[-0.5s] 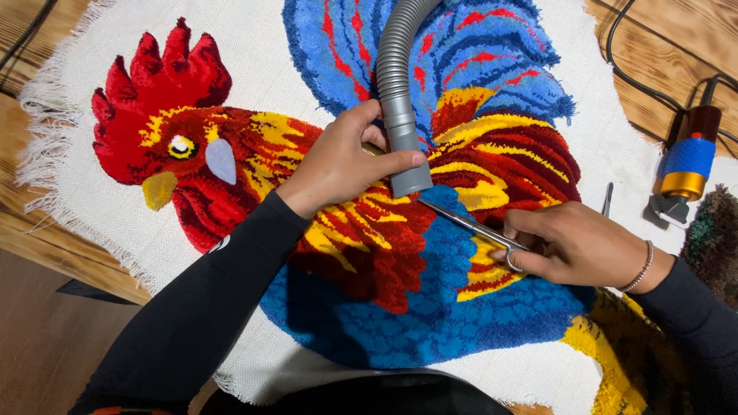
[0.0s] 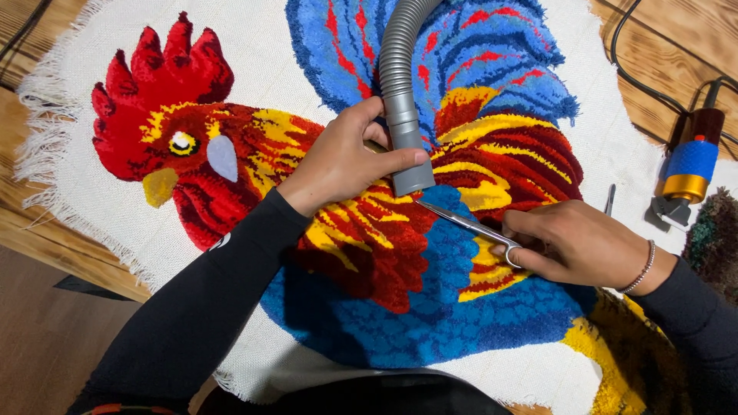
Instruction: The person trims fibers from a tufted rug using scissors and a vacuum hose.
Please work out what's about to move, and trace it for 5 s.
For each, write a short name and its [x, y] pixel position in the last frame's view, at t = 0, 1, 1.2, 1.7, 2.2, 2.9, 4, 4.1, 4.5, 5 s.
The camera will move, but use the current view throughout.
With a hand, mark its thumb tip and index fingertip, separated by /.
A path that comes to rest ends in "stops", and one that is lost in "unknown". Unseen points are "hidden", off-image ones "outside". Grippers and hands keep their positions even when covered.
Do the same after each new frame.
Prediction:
gray ribbed vacuum hose: [397, 86] [397, 87] [409, 100] [390, 81] [404, 78] [438, 70] [426, 79] [421, 72] [434, 78] [421, 62]
silver metal scissors: [479, 229] [487, 232] [507, 235] [505, 236] [513, 232] [545, 160] [578, 113] [585, 112] stops
left hand: [421, 158]/[406, 127] [421, 160]/[406, 127] [429, 184]/[416, 141] [417, 164]/[395, 125] [421, 148]/[397, 108] [435, 175]/[425, 130] [437, 186]/[422, 149] [432, 178]/[419, 136] [443, 190]/[431, 149] [438, 168]/[424, 128]
right hand: [506, 260]/[510, 241] [516, 266]/[521, 245] [532, 272]/[541, 255] [533, 274]/[537, 248] [535, 269]/[544, 243] [540, 206]/[570, 197] [586, 151]/[602, 135] [581, 147]/[596, 133] [590, 171]/[603, 156] [602, 222]/[623, 219]

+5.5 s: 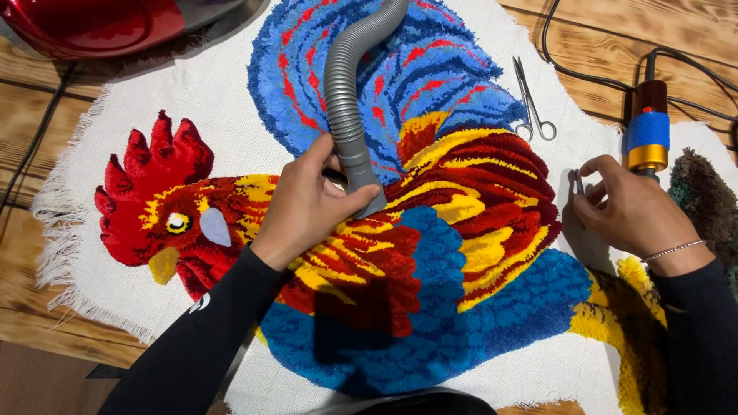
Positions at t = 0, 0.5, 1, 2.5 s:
gray ribbed vacuum hose: [341, 95] [350, 99] [340, 90] [330, 85]
silver metal scissors: [529, 106] [528, 94] [528, 105] [475, 184]
left hand: [375, 188]/[356, 157] [382, 198]/[363, 165] [366, 177]/[355, 154] [356, 185]/[337, 141]
right hand: [574, 202]/[586, 177] [529, 130]/[533, 123] [534, 143]/[550, 121] [516, 197]/[519, 181]

